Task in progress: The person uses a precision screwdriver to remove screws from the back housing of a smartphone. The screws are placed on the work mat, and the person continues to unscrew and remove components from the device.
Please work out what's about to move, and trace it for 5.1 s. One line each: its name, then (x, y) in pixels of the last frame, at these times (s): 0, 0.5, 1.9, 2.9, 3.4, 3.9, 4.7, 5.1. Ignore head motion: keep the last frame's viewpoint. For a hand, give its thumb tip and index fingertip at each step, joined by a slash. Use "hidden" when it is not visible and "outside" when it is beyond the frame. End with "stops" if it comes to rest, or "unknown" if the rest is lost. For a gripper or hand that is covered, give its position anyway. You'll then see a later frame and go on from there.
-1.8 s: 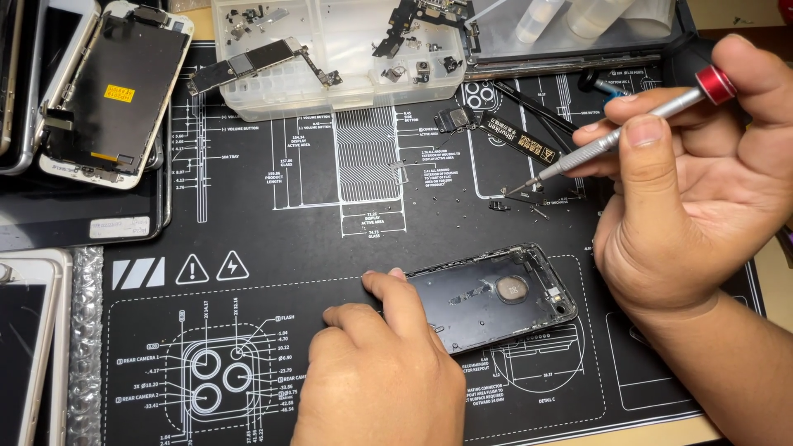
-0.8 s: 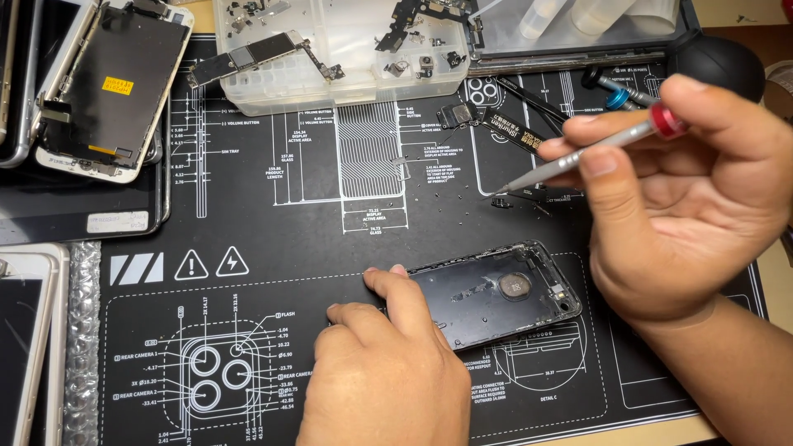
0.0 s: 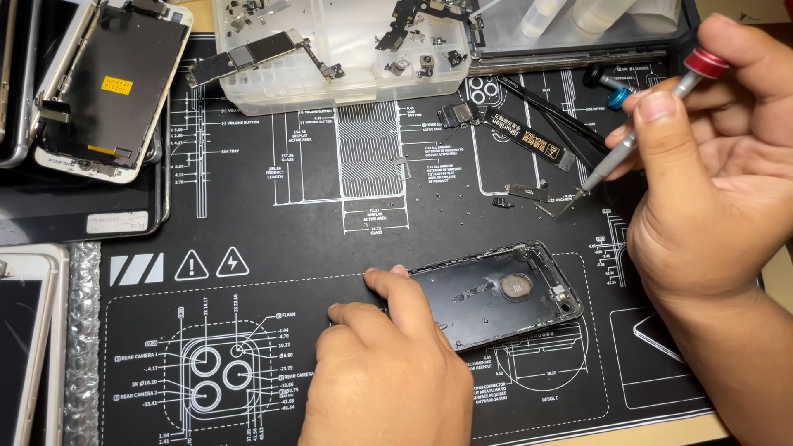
precision screwdriver with red cap: (638, 134) (606, 144) (587, 148) (575, 146) (609, 268) (550, 301) (539, 294) (514, 325)
left hand: (412, 333)/(402, 271) (414, 327)/(400, 271) (413, 334)/(401, 272) (414, 333)/(402, 271) (398, 306)/(392, 271) (400, 326)/(390, 305) (402, 333)/(392, 314) (401, 325)/(397, 310)
right hand: (661, 92)/(720, 34) (616, 99)/(665, 45) (586, 110)/(646, 54) (584, 106)/(635, 56) (604, 278)/(740, 282) (551, 349)/(607, 342) (536, 330)/(583, 330) (524, 369)/(537, 395)

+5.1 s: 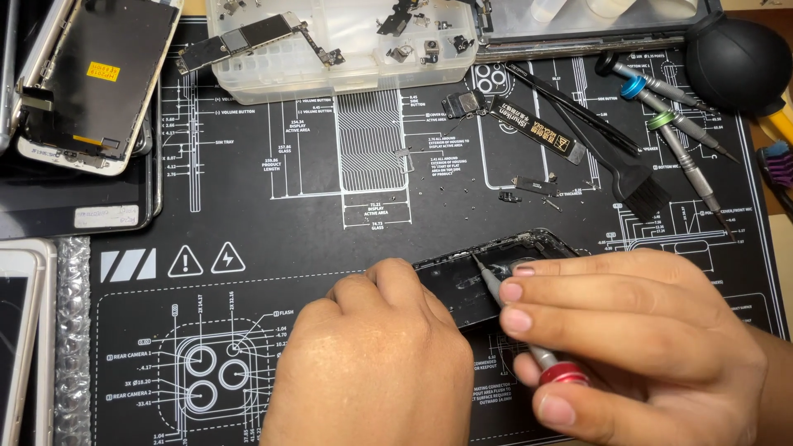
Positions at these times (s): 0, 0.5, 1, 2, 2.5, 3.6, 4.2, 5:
precision screwdriver with red cap: (520, 322) (510, 322) (516, 322) (520, 322) (519, 320) (653, 165) (662, 147) (539, 151)
black smartphone back housing: (478, 285) (479, 284) (477, 283) (478, 285) (476, 283) (478, 298) (471, 300) (466, 302)
left hand: (403, 320)/(398, 305) (401, 317)/(397, 308) (405, 324)/(397, 299) (396, 303)/(392, 282) (399, 292)/(394, 280) (391, 300)/(383, 283) (422, 342)/(397, 274) (420, 331)/(385, 272)
right hand: (530, 368)/(544, 396) (510, 405)/(521, 354) (524, 391)/(540, 328) (531, 381)/(524, 318) (521, 372)/(532, 320) (691, 154)/(784, 81) (707, 131)/(735, 83) (565, 138)/(643, 101)

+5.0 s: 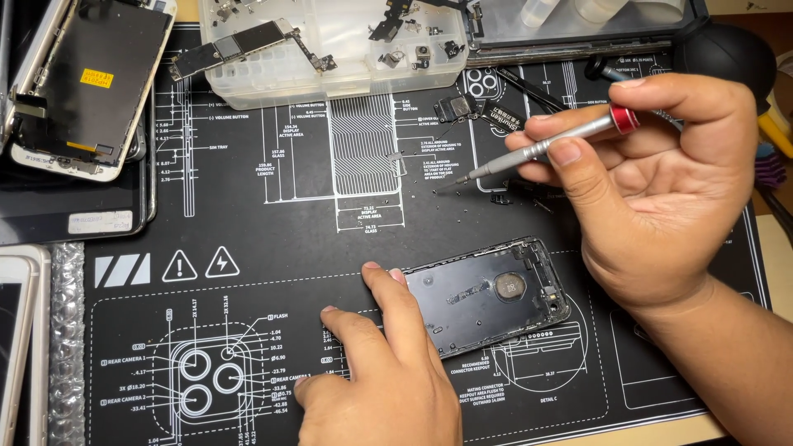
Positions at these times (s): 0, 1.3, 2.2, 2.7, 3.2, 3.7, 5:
precision screwdriver with red cap: (533, 152) (525, 160) (608, 157) (607, 158) (603, 199) (613, 245) (601, 195)
left hand: (417, 332)/(381, 273) (406, 347)/(385, 278) (417, 336)/(394, 259) (409, 339)/(383, 264) stops
right hand: (558, 139)/(634, 103) (542, 146)/(604, 99) (633, 120)/(684, 75) (629, 119)/(669, 78) (544, 207)/(548, 209) (562, 230)/(562, 230) (562, 217)/(563, 233)

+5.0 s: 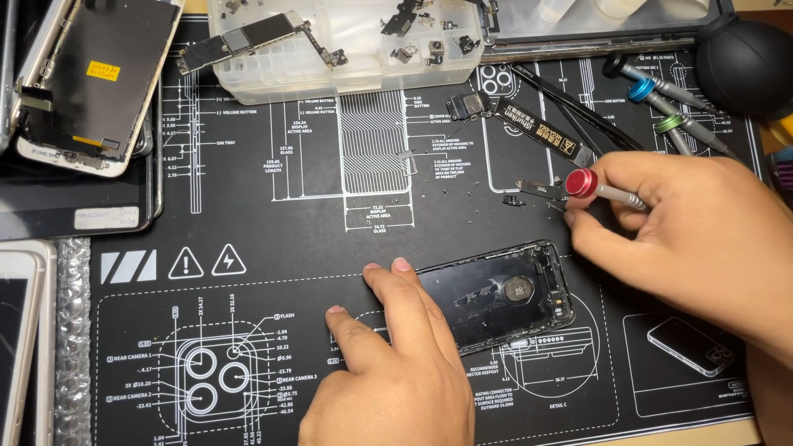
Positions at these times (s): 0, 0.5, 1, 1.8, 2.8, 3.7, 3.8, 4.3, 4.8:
precision screwdriver with red cap: (619, 196) (600, 204) (628, 212) (691, 176) (691, 175) (530, 264) (524, 273) (508, 272) (486, 265)
black smartphone back housing: (467, 304) (468, 303) (509, 293) (509, 293) (509, 293) (468, 290) (464, 293) (457, 295) (457, 298)
small thin metal bracket: (556, 207) (554, 218) (552, 233) (578, 204) hidden hidden hidden hidden hidden
left hand: (416, 334)/(390, 266) (414, 333)/(390, 266) (475, 245)/(440, 259) (564, 200)/(576, 199) (612, 242)/(657, 218) (383, 275)/(421, 249) (381, 263)/(418, 238) (391, 247)/(417, 236) (397, 249)/(420, 237)
right hand: (577, 218)/(578, 233) (580, 227)/(585, 215) (559, 239)/(568, 248) (599, 200)/(577, 214) (624, 208)/(596, 215) (485, 248)/(476, 242) (480, 259)/(471, 247) (470, 250)/(467, 247) (457, 245)/(493, 253)

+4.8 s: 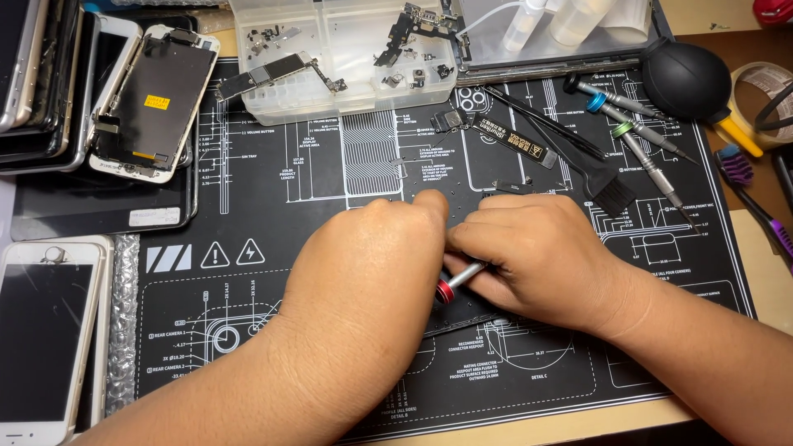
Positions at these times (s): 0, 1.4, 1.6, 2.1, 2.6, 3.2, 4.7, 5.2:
precision screwdriver with red cap: (471, 273) (512, 252) (613, 192) (606, 123) (592, 130) (580, 145) (492, 341) (417, 347)
black smartphone back housing: (449, 304) (456, 297) (468, 294) (449, 300) (423, 293) (425, 295) (418, 289) (421, 296)
left hand: (393, 260)/(413, 250) (387, 270)/(400, 275) (384, 265)/(398, 277) (363, 277)/(381, 283) (342, 261)/(359, 271) (345, 261)/(361, 273) (337, 257)/(351, 272) (339, 264)/(350, 276)
right hand: (445, 256)/(477, 262) (478, 253)/(476, 253) (626, 187)/(571, 198) (588, 117)/(603, 83) (574, 129)/(637, 61) (565, 143)/(620, 74) (493, 386)/(504, 355) (464, 426)/(424, 359)

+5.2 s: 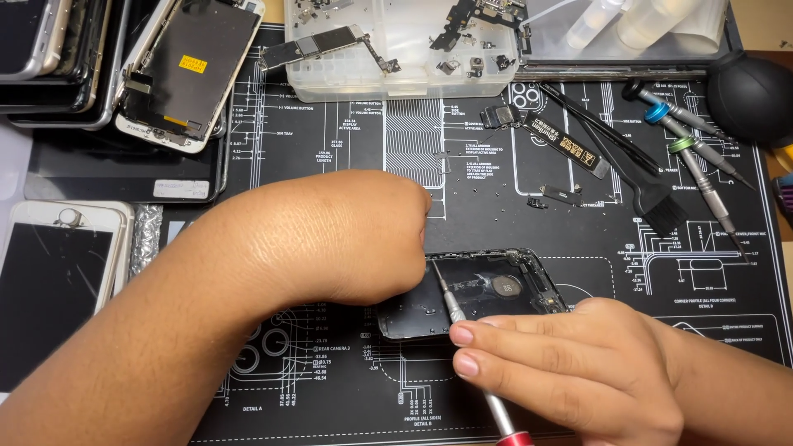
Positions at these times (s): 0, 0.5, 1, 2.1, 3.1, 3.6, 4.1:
precision screwdriver with red cap: (472, 347) (470, 346) (467, 347) (454, 358) (455, 349) stops
left hand: (389, 252)/(393, 265) (388, 257)/(377, 280) (388, 259)/(368, 284) (385, 260)/(364, 290) (395, 254)/(369, 290) stops
right hand: (522, 435)/(478, 361) (516, 435)/(475, 357) (510, 430)/(470, 356) (519, 413)/(470, 384) (478, 402)/(465, 375) (480, 423)/(457, 359) (474, 421)/(458, 373)

